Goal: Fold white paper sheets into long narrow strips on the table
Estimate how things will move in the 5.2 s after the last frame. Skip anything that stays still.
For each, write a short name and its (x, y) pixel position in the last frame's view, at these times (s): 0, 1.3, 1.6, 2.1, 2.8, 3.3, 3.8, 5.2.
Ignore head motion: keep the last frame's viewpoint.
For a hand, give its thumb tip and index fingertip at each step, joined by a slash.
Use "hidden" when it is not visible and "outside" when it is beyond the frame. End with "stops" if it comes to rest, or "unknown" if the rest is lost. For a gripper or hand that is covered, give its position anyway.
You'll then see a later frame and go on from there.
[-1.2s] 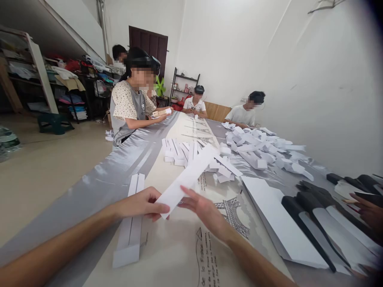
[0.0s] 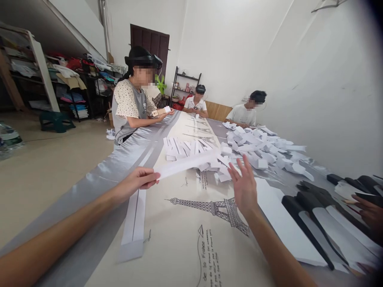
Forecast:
folded white paper strip: (187, 163) (188, 158) (190, 158) (196, 162) (200, 148) (159, 158) (146, 160) (144, 155)
left hand: (161, 176)/(153, 186) (161, 189)/(157, 200) (161, 189)/(155, 199) (165, 197)/(163, 201) (165, 190)/(170, 186) (169, 181)/(172, 183) (160, 173)/(161, 177) (166, 183)/(172, 187)
right hand: (245, 169)/(245, 156) (164, 212)/(159, 182) (165, 212)/(159, 182) (169, 200)/(166, 176) (179, 188)/(171, 175) (172, 197)/(162, 200) (170, 198)/(162, 194) (172, 194)/(164, 191)

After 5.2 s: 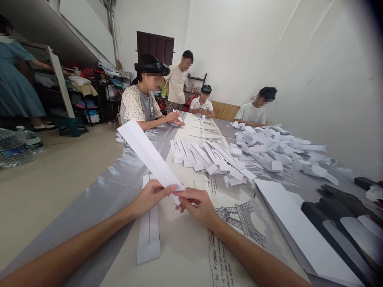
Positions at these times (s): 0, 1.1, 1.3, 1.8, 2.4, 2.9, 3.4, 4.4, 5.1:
folded white paper strip: (153, 159) (161, 172) (172, 149) (169, 149) (154, 164) (155, 160) (160, 167) (149, 167) (160, 166)
left hand: (175, 188)/(180, 192) (131, 149)/(136, 153) (126, 150)/(136, 151) (168, 185)/(177, 181) (168, 188)/(178, 168) (150, 165)/(160, 151) (128, 145)/(137, 135) (178, 207)/(189, 186) (144, 159)/(153, 147)
right hand: (181, 200)/(173, 196) (192, 189)/(187, 189) (199, 181)/(194, 179) (195, 182)/(190, 180) (186, 190)/(180, 190) (188, 189)/(181, 188) (190, 189)/(183, 190) (185, 197)/(175, 198) (192, 190)/(182, 191)

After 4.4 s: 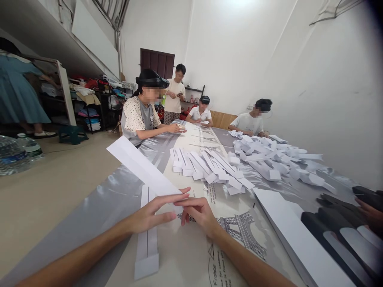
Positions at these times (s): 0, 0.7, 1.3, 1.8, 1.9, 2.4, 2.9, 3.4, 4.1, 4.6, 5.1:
folded white paper strip: (150, 175) (160, 174) (167, 173) (145, 184) (149, 182) (182, 164) (154, 180) (174, 170) (171, 172) (167, 178) (167, 178)
left hand: (177, 217)/(188, 194) (145, 168)/(154, 156) (135, 160)/(141, 156) (168, 187)/(178, 186) (161, 179)/(174, 180) (125, 154)/(138, 152) (174, 205)/(183, 186) (136, 160)/(143, 147) (171, 196)/(181, 195) (148, 170)/(159, 167) (150, 173)/(151, 162)
right hand: (185, 206)/(174, 207) (191, 199)/(182, 200) (195, 198)/(186, 196) (187, 206)/(177, 207) (188, 204)/(178, 207) (201, 193)/(192, 188) (189, 203)/(178, 203) (202, 194)/(194, 194) (191, 201)/(181, 198) (198, 198)/(191, 199) (194, 189)/(196, 178)

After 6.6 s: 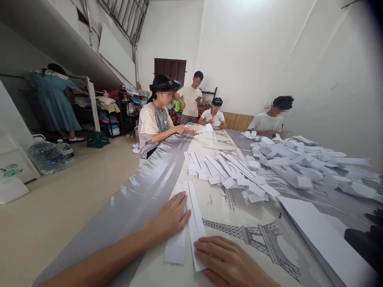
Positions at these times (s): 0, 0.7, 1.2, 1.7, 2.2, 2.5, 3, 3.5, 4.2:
left hand: (190, 211)/(190, 198) (191, 213)/(192, 196) (192, 211)/(193, 199) (192, 210)/(192, 196) (191, 211)/(193, 197) (192, 211)/(193, 198) (192, 211)/(193, 199) (192, 211)/(193, 199) (196, 216)/(196, 219)
right hand: (203, 266)/(196, 258) (202, 266)/(192, 255) (201, 260)/(194, 253) (202, 271)/(198, 272) (203, 271)/(194, 272) (201, 273)/(193, 270) (199, 271)/(191, 275) (196, 263)/(197, 275) (195, 264)/(199, 246)

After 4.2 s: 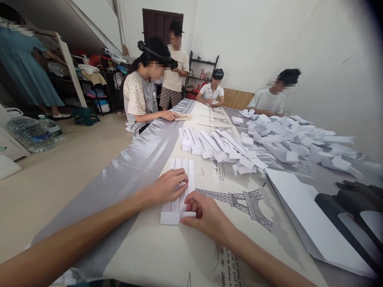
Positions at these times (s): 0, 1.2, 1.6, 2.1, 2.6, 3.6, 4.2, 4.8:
left hand: (186, 184)/(186, 188) (187, 215)/(183, 207) (188, 214)/(182, 206) (186, 231)/(183, 206) (187, 231)/(181, 207) (187, 231)/(179, 209) stops
right hand: (184, 222)/(187, 209) (200, 217)/(195, 211) (197, 239)/(188, 224) (186, 243)/(186, 224) (199, 235)/(190, 232) (202, 230)/(200, 240) (201, 230)/(196, 237) (202, 226)/(210, 241)

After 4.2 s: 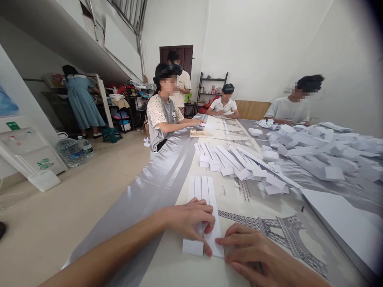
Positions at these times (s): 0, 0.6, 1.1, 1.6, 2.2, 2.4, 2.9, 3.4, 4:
folded white paper strip: (211, 214) (213, 215) (214, 212) (226, 201) (222, 206) (213, 204) (216, 206) (231, 209) (240, 172)
left hand: (214, 263)/(203, 235) (215, 263)/(204, 234) (218, 260)/(206, 234) (224, 219)/(223, 219) (230, 234)/(226, 234) (227, 234)/(220, 239) (227, 236)/(222, 238) (225, 226)/(225, 218) (195, 189)/(195, 186)
right hand: (233, 264)/(226, 272) (232, 259)/(244, 279) (224, 258)/(223, 257) (241, 232)/(237, 239) (244, 233)/(242, 245) (239, 237)/(234, 240) (238, 242)/(230, 235) (247, 236)/(240, 230) (263, 205)/(250, 196)

